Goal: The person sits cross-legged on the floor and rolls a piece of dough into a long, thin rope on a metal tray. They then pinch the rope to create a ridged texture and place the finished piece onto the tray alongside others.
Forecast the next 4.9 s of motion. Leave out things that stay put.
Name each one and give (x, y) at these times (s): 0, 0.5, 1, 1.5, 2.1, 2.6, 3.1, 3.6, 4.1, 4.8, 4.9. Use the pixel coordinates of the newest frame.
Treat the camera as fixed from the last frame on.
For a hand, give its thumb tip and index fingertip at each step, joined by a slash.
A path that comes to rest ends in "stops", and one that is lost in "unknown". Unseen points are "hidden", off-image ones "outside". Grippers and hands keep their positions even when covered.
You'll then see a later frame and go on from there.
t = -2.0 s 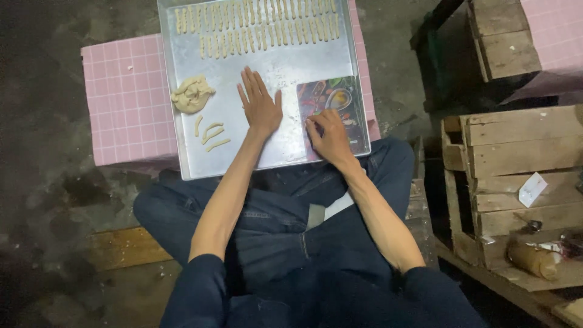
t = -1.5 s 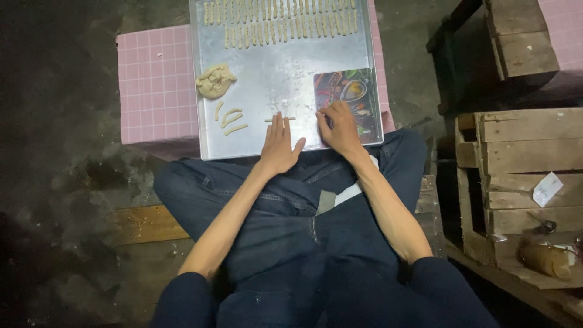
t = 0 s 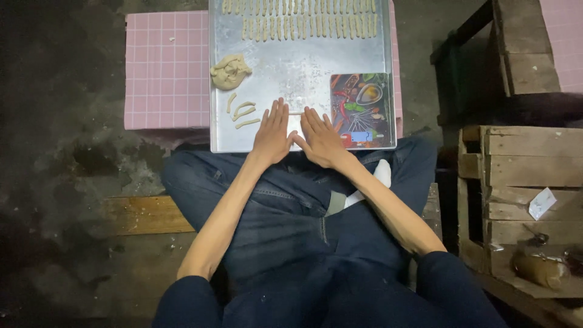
thin dough strip: (295, 114) (296, 94) (295, 110) (295, 113) (307, 98) (307, 105) (311, 108) (311, 109) (317, 105) (315, 101) (313, 102)
left hand: (297, 131)/(287, 106) (304, 99)/(291, 77) (300, 129)/(292, 105) (283, 120)/(277, 119) (293, 90)/(291, 86) (301, 94)/(304, 87) (311, 104)/(310, 97) (312, 106)/(312, 101) (319, 116)/(315, 104) (315, 106)/(315, 101) (312, 102)/(312, 99)
right hand: (290, 137)/(302, 118) (285, 98)/(298, 79) (289, 130)/(298, 108) (311, 119)/(313, 116) (322, 104)/(322, 99) (316, 101)/(317, 91) (313, 103)/(315, 99) (313, 106)/(312, 102) (322, 97)/(318, 100) (324, 99)/(321, 99) (321, 102)/(319, 100)

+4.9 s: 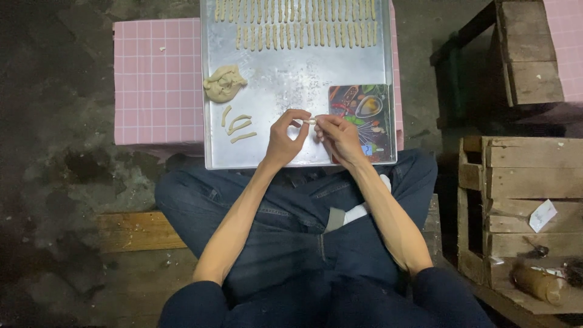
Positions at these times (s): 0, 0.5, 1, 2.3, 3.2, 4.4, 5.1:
thin dough strip: (310, 121) (309, 120) (308, 120) (311, 122) (313, 127) (310, 125) (251, 84)
left hand: (309, 123)/(310, 120) (305, 119)/(304, 115) (305, 119)/(304, 113) (308, 126)/(307, 117) (306, 124)/(305, 117) (307, 124)/(308, 116) (253, 82)/(253, 75)
right hand: (318, 121)/(317, 118) (318, 123)/(317, 119) (314, 125)/(316, 118) (316, 123)/(319, 117) (309, 130)/(311, 116) (308, 130)/(315, 109) (313, 128)/(310, 117)

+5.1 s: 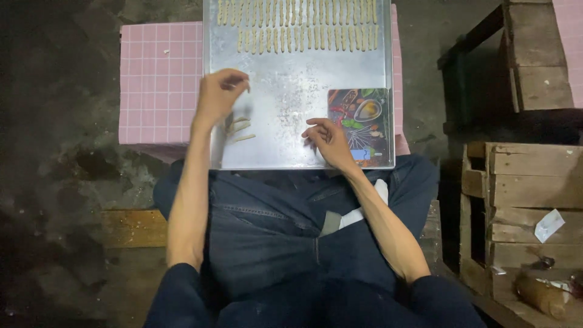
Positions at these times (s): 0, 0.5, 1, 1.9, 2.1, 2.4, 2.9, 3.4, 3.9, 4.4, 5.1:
thin dough strip: (248, 87) (232, 55) (231, 44) (238, 44) (238, 44) (238, 43) (233, 42) stops
thin dough strip: (244, 138) (244, 138) (244, 138) (244, 138) (244, 138) (244, 138) (244, 138) (242, 142) (301, 126) (369, 130) (367, 128)
left hand: (249, 85)/(249, 78) (226, 47)/(230, 44) (223, 29)/(226, 36) (227, 32)/(229, 40) (222, 42)/(229, 43) (223, 45)/(229, 44) (222, 46)/(220, 47) (196, 95)/(199, 94) (199, 95)/(201, 96) (205, 96)/(206, 96) (213, 99)/(211, 97)
right hand: (308, 131)/(306, 121) (306, 132)/(303, 126) (303, 133)/(299, 129) (302, 139)/(297, 136) (300, 140)/(296, 137) (300, 139)/(296, 138) (301, 139)/(300, 134) (248, 146)/(248, 142) (299, 131)/(295, 124) (395, 130)/(395, 126) (376, 131)/(374, 127)

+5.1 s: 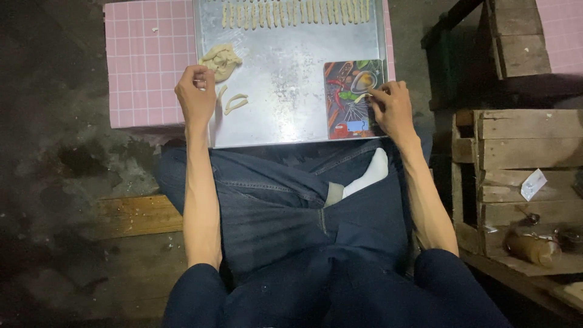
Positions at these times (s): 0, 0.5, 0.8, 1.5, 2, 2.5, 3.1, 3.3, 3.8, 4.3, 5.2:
thin dough strip: (363, 96) (360, 99) (335, 99) (289, 106) (287, 102) (285, 98) (283, 90) (285, 88) (287, 86) (289, 82) (292, 75)
left hand: (209, 71)/(207, 70) (211, 70)/(209, 69) (215, 72)/(212, 70) (215, 69)/(214, 67) (214, 69)/(212, 65) (229, 75)/(224, 72) (311, 113)/(290, 90) (305, 80)/(282, 60) (315, 105)/(295, 84) (303, 66)/(278, 49) (319, 85)/(295, 68)
right hand: (371, 99)/(369, 95) (363, 102)/(360, 96) (334, 98)/(336, 97) (272, 134)/(284, 109) (254, 71)/(268, 42) (271, 126)/(276, 106) (326, 114)/(327, 96) (329, 115)/(328, 98) stops

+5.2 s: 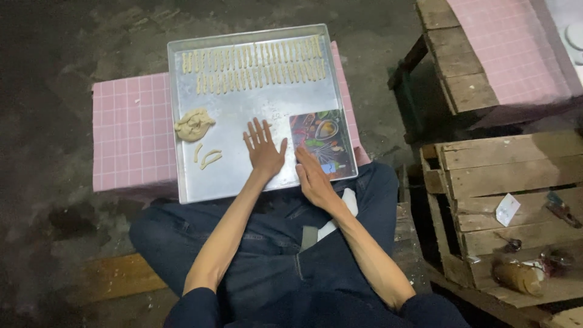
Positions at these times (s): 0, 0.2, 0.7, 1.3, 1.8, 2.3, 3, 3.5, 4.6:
thin dough strip: (261, 130) (261, 139) (258, 130) (260, 140) hidden hidden (259, 142) stops
left hand: (286, 137)/(264, 123) (290, 152)/(271, 137) (279, 141)/(253, 128) (283, 159)/(263, 145) (266, 154)/(253, 132) (267, 152)/(254, 131) (246, 152)/(250, 125) (253, 152)/(255, 124) (254, 146)/(252, 141)
right hand: (297, 166)/(294, 152) (296, 168)/(293, 154) (295, 168)/(292, 153) (292, 170)/(289, 156) (251, 152)/(258, 134) (245, 155)/(255, 134) (264, 161)/(268, 146) (263, 159)/(265, 148) (265, 148)/(263, 144)

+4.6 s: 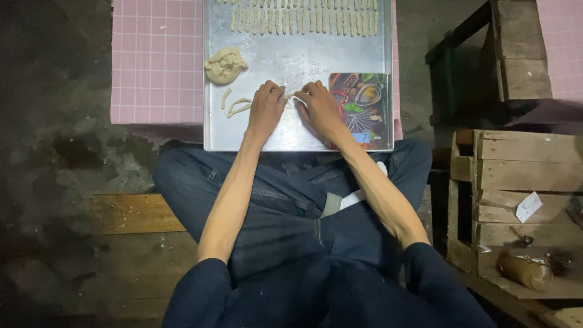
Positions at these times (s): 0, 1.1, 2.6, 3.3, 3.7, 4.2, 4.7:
thin dough strip: (290, 96) hidden (299, 95) (298, 91) (303, 103) stops
left hand: (286, 98)/(284, 92) (297, 84)/(292, 56) (311, 122)/(302, 99) (324, 113)/(319, 91) (288, 110)/(286, 92) (289, 99)/(289, 98) (293, 95)/(292, 89)
right hand: (297, 102)/(296, 97) (284, 80)/(294, 55) (316, 131)/(322, 112) (327, 127)/(332, 108) (319, 110)/(322, 99) (316, 105)/(317, 102) (321, 106)/(321, 99)

